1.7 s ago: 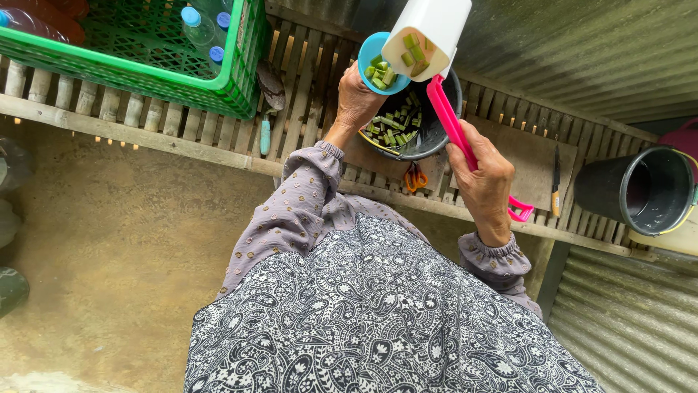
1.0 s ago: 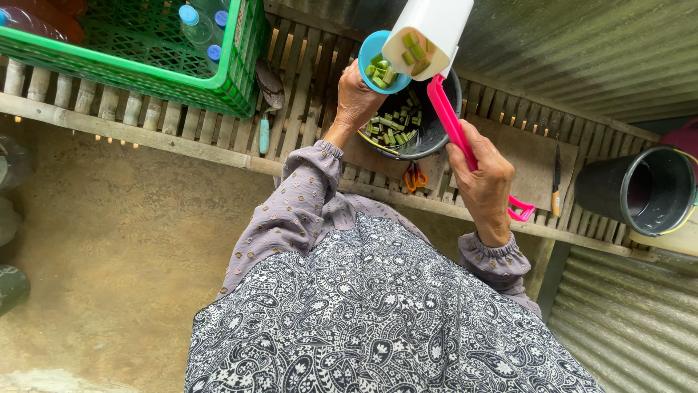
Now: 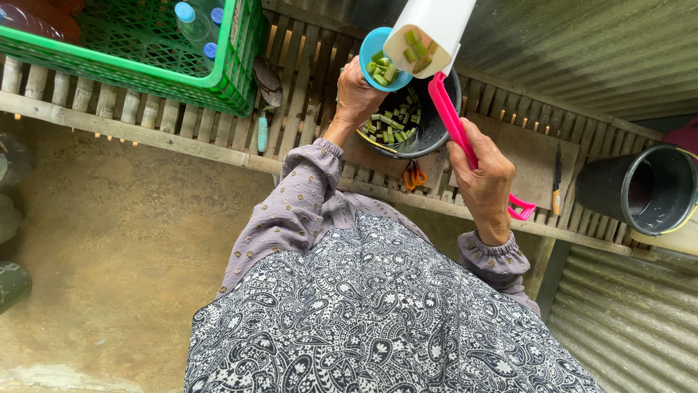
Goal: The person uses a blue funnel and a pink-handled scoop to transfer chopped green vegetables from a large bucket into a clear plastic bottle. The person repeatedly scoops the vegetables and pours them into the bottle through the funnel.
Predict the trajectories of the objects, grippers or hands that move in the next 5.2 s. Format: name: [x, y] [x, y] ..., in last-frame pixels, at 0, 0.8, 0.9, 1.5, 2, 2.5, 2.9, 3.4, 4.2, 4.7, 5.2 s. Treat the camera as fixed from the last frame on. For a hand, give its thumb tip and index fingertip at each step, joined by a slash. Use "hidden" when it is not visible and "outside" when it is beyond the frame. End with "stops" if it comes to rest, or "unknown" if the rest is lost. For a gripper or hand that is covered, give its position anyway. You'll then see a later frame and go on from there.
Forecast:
blue plastic funnel: [384, 60] [384, 61] [384, 61] [369, 73] [364, 78] [371, 68] [389, 69] [400, 72] stops
white scoop with pink handle: [433, 53] [433, 55] [432, 55] [417, 96] [394, 117] [407, 114] [467, 80] [448, 53] stops
left hand: [399, 79]/[388, 71] [399, 79]/[388, 72] [398, 79]/[388, 71] [383, 85]/[373, 78] [379, 91]/[369, 80] [385, 83]/[368, 72] [396, 83]/[388, 73] [406, 84]/[398, 79] stops
right hand: [450, 144]/[464, 118] [450, 145]/[462, 119] [450, 144]/[463, 118] [431, 133]/[432, 122] [401, 137]/[403, 139] [429, 146]/[426, 139] [483, 148]/[484, 131] [466, 142]/[474, 117] [461, 146]/[475, 120] stops

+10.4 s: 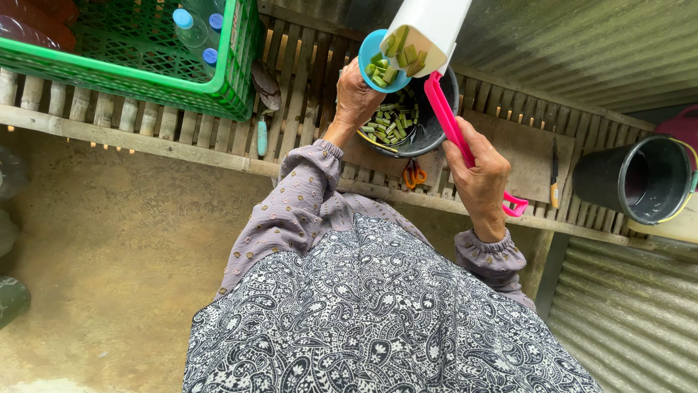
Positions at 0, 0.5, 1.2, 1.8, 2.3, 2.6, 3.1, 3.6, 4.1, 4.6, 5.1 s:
blue plastic funnel: [384, 63] [363, 72] [359, 80] [362, 83] [362, 81] [362, 82] [365, 78] [384, 68] stops
white scoop with pink handle: [431, 55] [419, 91] [396, 109] [386, 113] [394, 96] [391, 110] [399, 107] [454, 73] [447, 48] [430, 49] [428, 48]
left hand: [395, 76]/[388, 70] [379, 89]/[362, 78] [377, 96]/[355, 82] [375, 96]/[362, 89] [376, 97]/[361, 89] [376, 97]/[362, 88] [380, 93]/[365, 85] [391, 81]/[382, 72] [394, 79]/[384, 74] stops
right hand: [447, 141]/[460, 116] [433, 130]/[433, 118] [408, 136]/[409, 136] [408, 143]/[403, 138] [413, 135]/[411, 129] [403, 134]/[404, 135] [413, 134]/[410, 126] [472, 136]/[471, 118] [471, 141]/[476, 113] [453, 142]/[467, 110] [453, 142]/[466, 111]

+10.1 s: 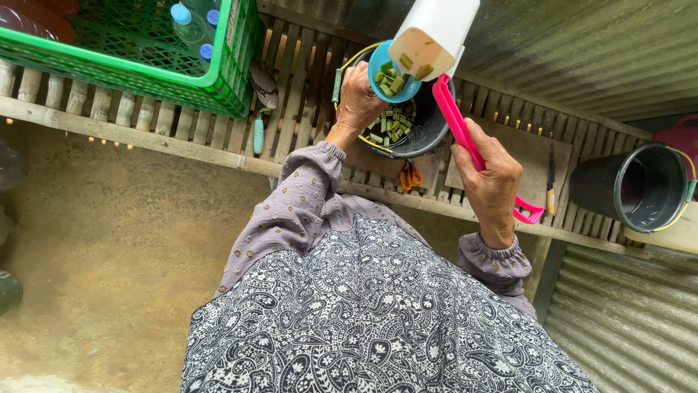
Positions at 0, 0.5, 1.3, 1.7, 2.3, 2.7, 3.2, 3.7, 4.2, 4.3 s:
blue plastic funnel: [394, 72] [394, 71] [377, 74] [366, 81] [371, 77] [386, 72] [399, 77] stops
white scoop with pink handle: [437, 57] [442, 57] [448, 72] [396, 116] [394, 113] [452, 93] [449, 63] [444, 58] stops
left hand: [401, 85]/[390, 81] [401, 86]/[390, 82] [389, 91]/[378, 85] [387, 98]/[378, 88] [388, 94]/[377, 83] [395, 91]/[384, 80] [406, 95]/[394, 84] stops
right hand: [454, 146]/[469, 118] [457, 147]/[471, 119] [458, 140]/[466, 119] [409, 137]/[408, 140] [407, 138]/[403, 134] [469, 154]/[468, 137] [471, 144]/[477, 118] stops

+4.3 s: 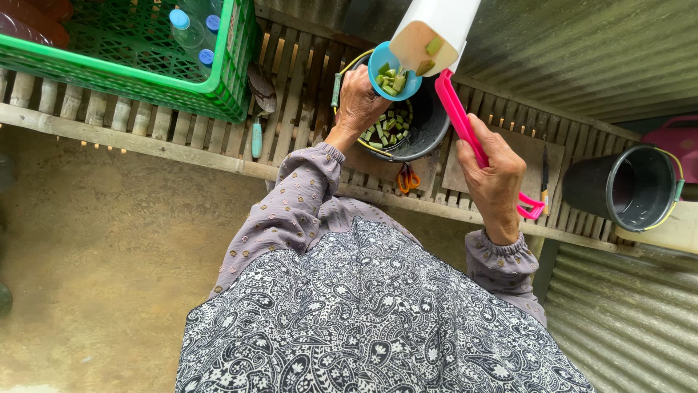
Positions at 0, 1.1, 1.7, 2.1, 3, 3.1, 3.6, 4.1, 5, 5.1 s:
blue plastic funnel: [395, 72] [395, 72] [394, 72] [393, 71] [392, 70] [392, 70] [392, 71] [391, 71] [374, 71] [369, 74]
white scoop with pink handle: [437, 53] [437, 56] [437, 59] [436, 59] [435, 61] [434, 61] [438, 61] [433, 61] [455, 70] [431, 82]
left hand: [403, 88]/[391, 81] [404, 89]/[390, 80] [403, 89]/[389, 82] [402, 89]/[389, 84] [401, 88]/[389, 82] [401, 88]/[389, 82] [400, 89]/[389, 82] [400, 89]/[389, 81] [384, 90]/[378, 88] [380, 93]/[374, 87]
right hand: [462, 141]/[473, 113] [460, 144]/[472, 117] [460, 146]/[472, 120] [459, 146]/[471, 120] [459, 147]/[469, 124] [459, 147]/[468, 124] [460, 149]/[471, 124] [458, 149]/[466, 125] [463, 139]/[463, 126] [445, 138]/[444, 129]

